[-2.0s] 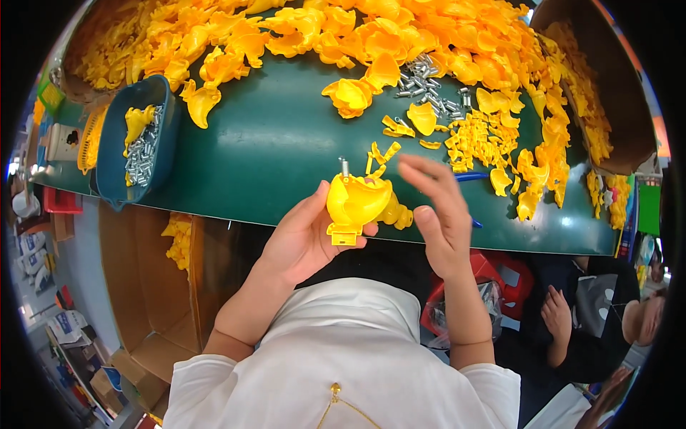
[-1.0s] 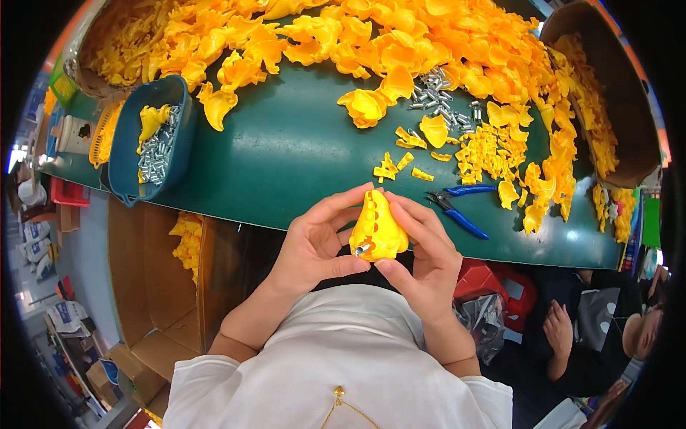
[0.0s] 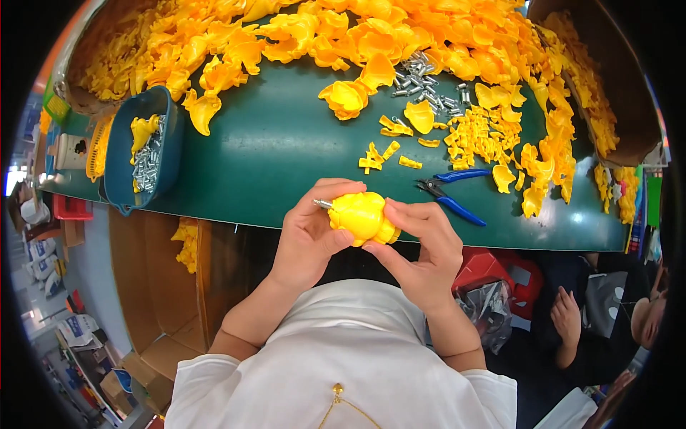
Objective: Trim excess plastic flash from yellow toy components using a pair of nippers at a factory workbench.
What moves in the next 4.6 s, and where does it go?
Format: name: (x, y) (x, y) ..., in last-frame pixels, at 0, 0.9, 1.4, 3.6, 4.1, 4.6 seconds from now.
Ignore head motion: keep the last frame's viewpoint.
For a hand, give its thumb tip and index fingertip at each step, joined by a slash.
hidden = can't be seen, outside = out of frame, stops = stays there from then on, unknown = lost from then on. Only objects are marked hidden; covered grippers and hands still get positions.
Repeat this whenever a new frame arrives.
yellow toy shell half: (202, 110) (202, 110) (202, 110) (245, 138) (341, 173) (358, 205)
small yellow plastic clip: hidden hidden hidden hidden (417, 131) (382, 206)
left hand: (355, 238)/(352, 181) (337, 228)/(341, 182) (364, 233)/(361, 210) (281, 170)/(265, 134) (332, 206)/(343, 192) (355, 231)/(363, 218)
right hand: (368, 247)/(386, 210) (380, 238)/(392, 178) (362, 244)/(371, 217) (429, 147)/(431, 142) (425, 146)/(429, 141) (390, 213)/(388, 206)

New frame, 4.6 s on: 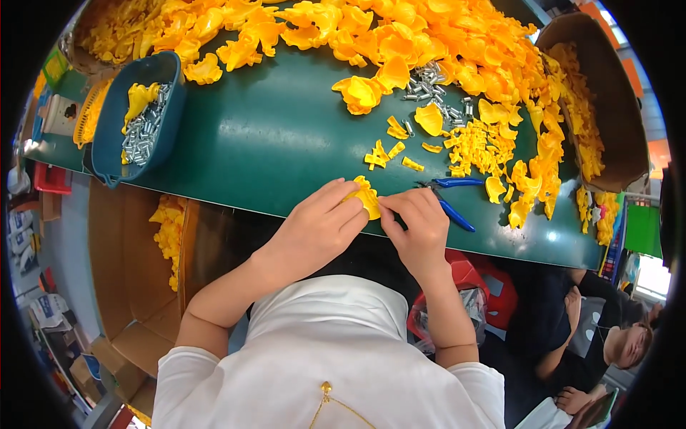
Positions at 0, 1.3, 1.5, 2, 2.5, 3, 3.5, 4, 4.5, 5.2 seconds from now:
yellow toy shell half: (364, 198) (354, 195) (349, 204) (343, 210) (347, 212) (346, 213) (355, 213) (399, 210) (396, 213) (397, 200)
small metal pin: (408, 128) (408, 128) (407, 127) (378, 225) (376, 239) (376, 240) (365, 237) (397, 228) stops
left hand: (351, 225)/(360, 213) (346, 226)/(349, 220) (337, 231)/(339, 221) (338, 239)/(347, 228) (345, 237)/(353, 227) (341, 238)/(353, 229) (336, 234)/(347, 225) (364, 229)/(381, 219) (372, 229)/(382, 222) (363, 226)/(385, 214)
right hand: (385, 211)/(386, 203) (388, 211)/(387, 197) (414, 139)/(418, 135) (384, 225)/(380, 216) (379, 243)/(380, 235) (381, 245)/(382, 240) (369, 242)/(370, 239) (439, 123)/(450, 126) (485, 118)/(486, 116) (517, 63)/(522, 64)

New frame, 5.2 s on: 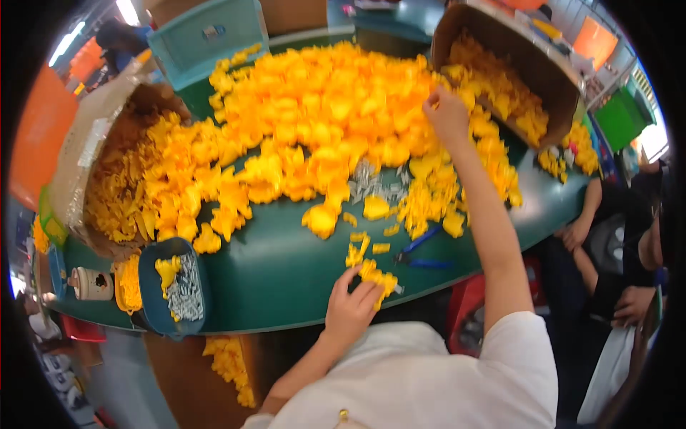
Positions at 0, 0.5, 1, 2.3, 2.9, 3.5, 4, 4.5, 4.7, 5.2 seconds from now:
yellow toy shell half: (377, 281) (379, 280) (381, 279) (378, 274) (378, 277) (381, 279) (368, 300) (345, 298) (335, 303) (340, 319)
small metal pin: (399, 290) (399, 289) (400, 290) hidden (398, 287) (402, 290) (390, 309) (366, 308) (353, 321) (353, 341)
yellow toy shell half: hidden hidden hidden hidden hidden hidden hidden (393, 267) (380, 278) (363, 324)
left hand: (371, 300)/(381, 286) (372, 300)/(382, 287) (373, 297)/(381, 287) (379, 295)/(381, 283) (377, 297)/(380, 285) (377, 310)/(350, 271) (350, 295)/(364, 275) (324, 293)/(340, 270) (309, 292)/(318, 271) (330, 293)/(353, 288)
right hand: (427, 103)/(431, 101) (436, 169)/(429, 152) (411, 189)/(415, 158) (390, 271)/(389, 264) (393, 277)/(385, 263) (394, 278)/(387, 264) (459, 192)/(471, 170) (408, 278)/(401, 262) (392, 284)/(394, 263) (374, 344)/(363, 312)

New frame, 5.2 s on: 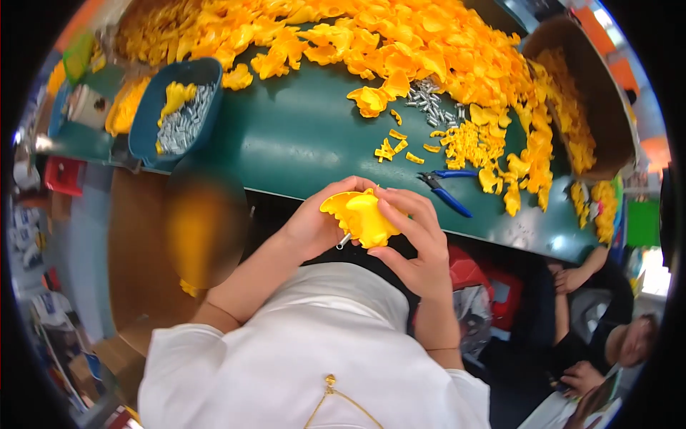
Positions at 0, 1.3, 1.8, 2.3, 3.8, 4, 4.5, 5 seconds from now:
yellow toy shell half: (341, 210) (353, 188) (352, 196) (350, 198) (362, 201) (357, 194) (356, 199) (357, 205)
small metal pin: (344, 241) (339, 210) (344, 205) (349, 208) (367, 206) (355, 199) (358, 206) (360, 215)
yellow toy shell half: (371, 220) (380, 192) (377, 195) (367, 198) (376, 196) (371, 191) (375, 198) (378, 202)
left hand: (346, 175)/(371, 184) (341, 175)/(368, 169) (347, 182)/(363, 179) (350, 185)/(361, 171) (366, 186)/(378, 172) (348, 183)/(363, 168) (360, 227)/(361, 160) (359, 233)/(362, 166)
right hand: (370, 253)/(380, 203) (373, 222)/(385, 174) (370, 222)/(380, 175) (358, 224)/(371, 179) (369, 218)/(382, 175) (361, 216)/(376, 172) (365, 226)/(379, 176) (367, 230)/(381, 182)

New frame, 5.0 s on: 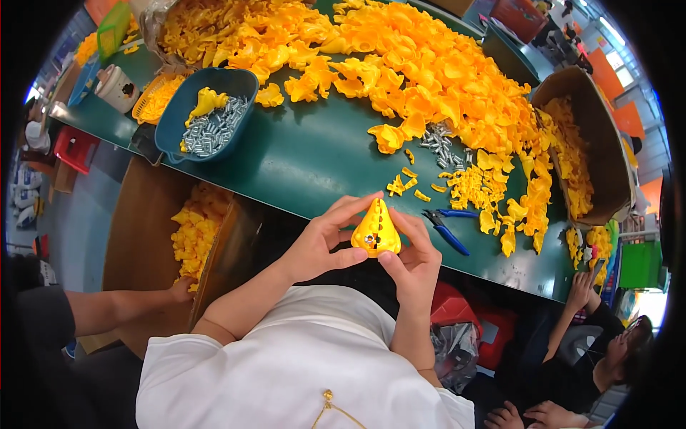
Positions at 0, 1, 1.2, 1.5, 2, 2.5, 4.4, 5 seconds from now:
yellow toy shell half: (368, 231) (321, 209) (328, 216) (324, 204) (317, 184) (353, 221) (337, 235) (348, 228)
small metal pin: (370, 240) (307, 206) (318, 212) (314, 207) (306, 199) (358, 236) (318, 222) (322, 223)
yellow toy shell half: (387, 231) (333, 211) (339, 217) (336, 205) (331, 185) (373, 224) (340, 246) (354, 237)
left hand: (368, 256)/(376, 196) (307, 222)/(332, 179) (314, 227)/(340, 185) unknown

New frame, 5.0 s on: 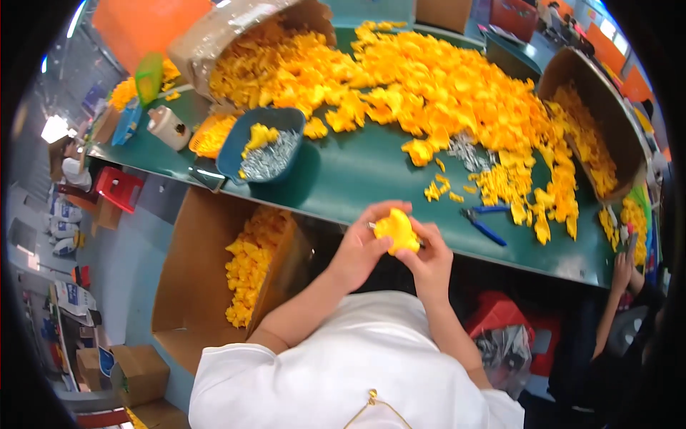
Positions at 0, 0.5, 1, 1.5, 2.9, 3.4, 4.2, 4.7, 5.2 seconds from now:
yellow toy shell half: (394, 227) (386, 233) (383, 229) (379, 251) hidden hidden hidden hidden hidden
small metal pin: (372, 225) (365, 230) (358, 234) (364, 243) hidden hidden hidden hidden hidden
yellow toy shell half: (400, 235) (388, 242) (388, 235) (380, 260) hidden hidden hidden hidden hidden
yellow toy shell half: hidden hidden hidden hidden hidden (398, 208) (419, 240) stops
yellow toy shell half: hidden hidden hidden hidden hidden (344, 205) (350, 183) stops
small yellow plastic clip: hidden hidden hidden hidden hidden hidden (438, 223) (431, 237) (431, 237)
left hand: (393, 237)/(396, 213) (377, 241)/(382, 218) (380, 247)/(380, 213) (376, 248)/(386, 245) (353, 142)/(351, 136) (396, 217)/(397, 208) (404, 249)/(411, 240) (408, 254)/(416, 244) (414, 254)/(419, 243)
right hand: (395, 256)/(408, 222) (388, 255)/(401, 229) (396, 243)/(393, 222) (394, 254)/(394, 242) (428, 226)/(428, 219) (445, 181)/(449, 179) (442, 229)/(445, 226) (436, 244)/(439, 240) (432, 245)/(435, 239)

